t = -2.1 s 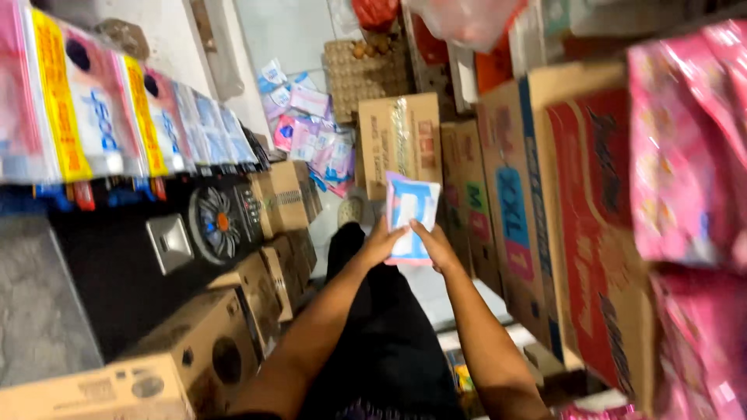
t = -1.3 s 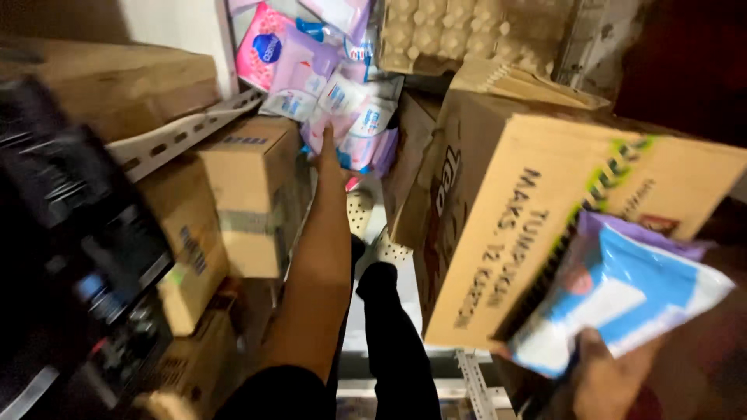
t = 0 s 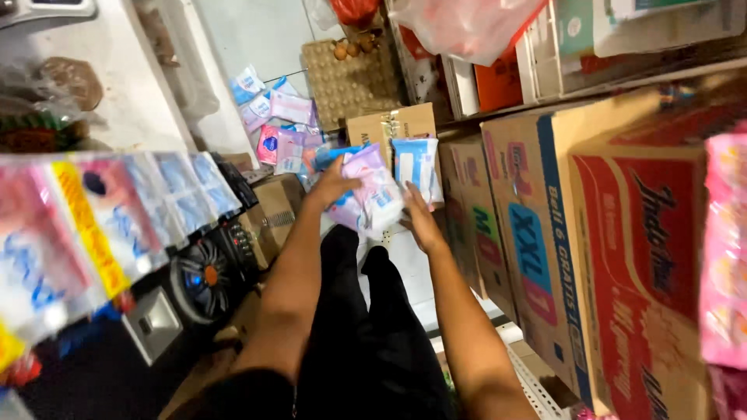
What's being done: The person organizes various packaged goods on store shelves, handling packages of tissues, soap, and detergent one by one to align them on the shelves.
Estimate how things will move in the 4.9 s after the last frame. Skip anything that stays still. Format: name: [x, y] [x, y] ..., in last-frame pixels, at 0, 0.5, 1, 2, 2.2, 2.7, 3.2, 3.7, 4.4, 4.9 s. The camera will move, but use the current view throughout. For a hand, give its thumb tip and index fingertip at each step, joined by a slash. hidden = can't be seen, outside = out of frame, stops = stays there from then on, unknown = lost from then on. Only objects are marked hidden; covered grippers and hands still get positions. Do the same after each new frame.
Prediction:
blue and white wipes pack: [413, 169] [413, 169] [413, 169] [455, 305] [494, 410] outside outside outside outside outside
purple baby wipes pack: [376, 187] [398, 170] [395, 182] [381, 178] stops
pink and blue baby wipes pack: [338, 175] [374, 135] [368, 130] [397, 183] [468, 245] stops
left hand: [365, 186]/[357, 157] [387, 161]/[365, 142] [384, 160]/[348, 153] [394, 215]/[361, 193] [469, 365]/[464, 335] outside outside outside outside outside
right hand: [409, 199]/[408, 188] [413, 192]/[411, 191] [398, 212]/[403, 220] [441, 309]/[453, 287] [482, 399]/[491, 380] outside outside outside outside outside

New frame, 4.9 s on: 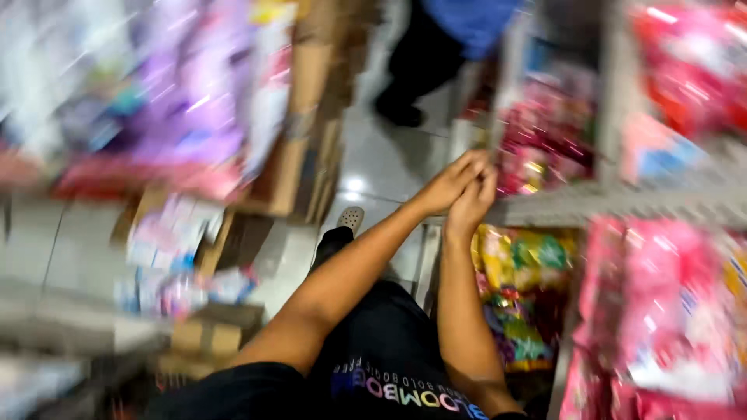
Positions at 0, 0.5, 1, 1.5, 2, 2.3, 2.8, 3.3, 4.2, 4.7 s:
purple baby wipes pack: [163, 233] [163, 233] [216, 207] [238, 254] [319, 242] [399, 215] [557, 168] [720, 168] outside outside
left hand: [477, 170]/[484, 156] [198, 276]/[204, 274] [218, 234]/[212, 231] [225, 253]/[232, 253] [316, 239]/[330, 217] [397, 219]/[401, 194] [519, 160]/[535, 144] [651, 174]/[670, 163] [686, 164]/[707, 153] [637, 118]/[645, 106]
right hand: [474, 171]/[478, 161] [258, 249]/[259, 251] [206, 235]/[199, 199] [229, 277]/[244, 242] [328, 248]/[335, 234] [408, 228]/[412, 216] [513, 196]/[548, 181] [581, 157]/[626, 190] [594, 123]/[628, 130] [558, 167]/[556, 161]

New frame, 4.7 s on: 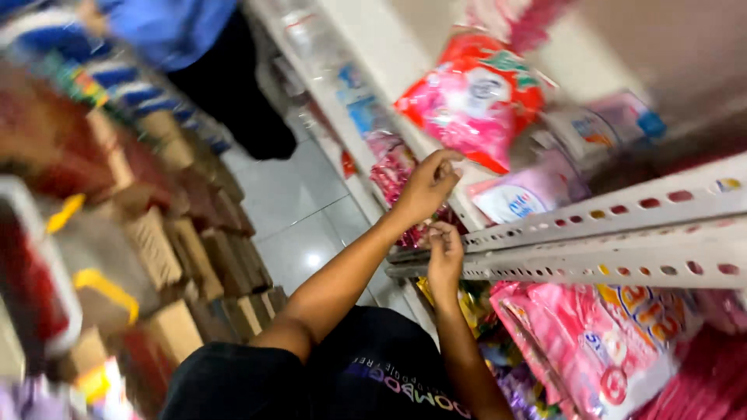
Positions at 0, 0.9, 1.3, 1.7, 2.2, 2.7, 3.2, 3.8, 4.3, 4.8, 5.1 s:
pink and blue baby wipes pack: outside outside outside outside outside outside [262, 403] [407, 177] [676, 51] [679, 110] [698, 85]
left hand: [457, 175]/[458, 158] outside/[280, 419] [257, 417]/[253, 419] [251, 412]/outside outside/[237, 419] outside [258, 404]/[254, 400] [390, 161]/[387, 153] [638, 50]/[649, 23] [671, 114]/[686, 75] [671, 87]/[691, 42]
right hand: [432, 231]/[428, 225] [279, 419]/[279, 413] [262, 405]/[252, 390] [255, 418]/[248, 395] outside outside [282, 375]/[287, 371] [403, 203]/[417, 177] [617, 89]/[652, 111] [651, 77]/[667, 76] [612, 84]/[612, 81]

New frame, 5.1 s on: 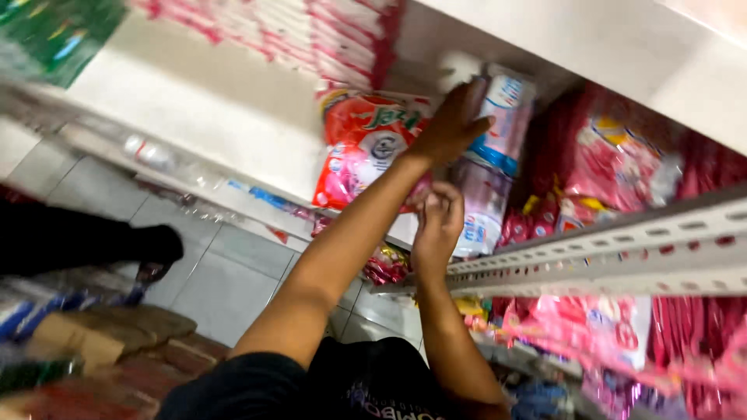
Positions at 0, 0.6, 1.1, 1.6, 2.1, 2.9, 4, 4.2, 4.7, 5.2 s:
pink and blue baby wipes pack: [502, 120] [474, 50] stops
pink and blue baby wipes pack: outside outside outside outside outside outside [377, 79] [409, 85] [431, 109] [428, 155]
left hand: [484, 124]/[473, 81] [276, 397]/[277, 393] outside outside outside outside [390, 112]/[383, 81] [404, 124]/[408, 104] [438, 145]/[418, 107] [295, 223]/[295, 199]
right hand: [433, 196]/[432, 187] [279, 352]/[284, 357] outside outside outside outside [392, 162]/[428, 130] [363, 183]/[383, 151] [369, 194]/[369, 187] [329, 252]/[326, 246]

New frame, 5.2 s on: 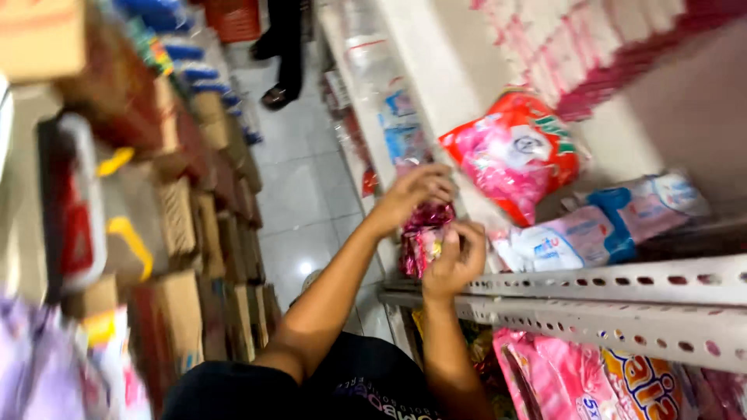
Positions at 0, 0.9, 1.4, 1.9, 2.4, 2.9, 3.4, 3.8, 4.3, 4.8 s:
purple baby wipes pack: outside outside outside outside [308, 395] [465, 262] [691, 168] [713, 195] [713, 195] hidden
left hand: [433, 189]/[448, 174] [215, 416]/[219, 411] [215, 383]/[208, 379] [233, 406]/[227, 395] [320, 380]/[319, 350] [436, 252]/[432, 219] [657, 159]/[674, 129] [677, 165]/[699, 157] [551, 138]/[553, 128] [280, 360]/[282, 347]
right hand: [451, 230]/[450, 224] [261, 392]/[265, 385] [208, 372]/[185, 345] [238, 411]/[229, 396] [331, 381]/[325, 370] [450, 269]/[444, 254] [533, 256]/[523, 238] [520, 223]/[515, 212] [448, 218]/[440, 204] [298, 249]/[299, 257]

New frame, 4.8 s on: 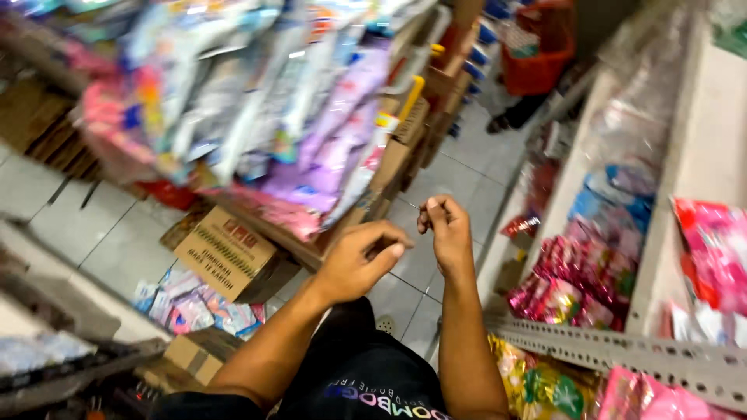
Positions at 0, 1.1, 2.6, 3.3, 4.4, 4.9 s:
white Daia detergent bag: hidden [343, 132] [287, 288] [283, 288] [326, 347] outside
bunch of white Daia detergent bags: hidden [206, 68] [185, 260] [152, 249] [152, 249] hidden
left hand: [394, 242]/[399, 237] [233, 246]/[233, 224] [215, 280]/[216, 275] [269, 285]/[269, 272] [290, 328]/[298, 313] outside
right hand: [433, 200]/[425, 208] [376, 200]/[392, 176] [309, 278]/[298, 277] [298, 275]/[295, 274] [353, 366]/[348, 345] outside

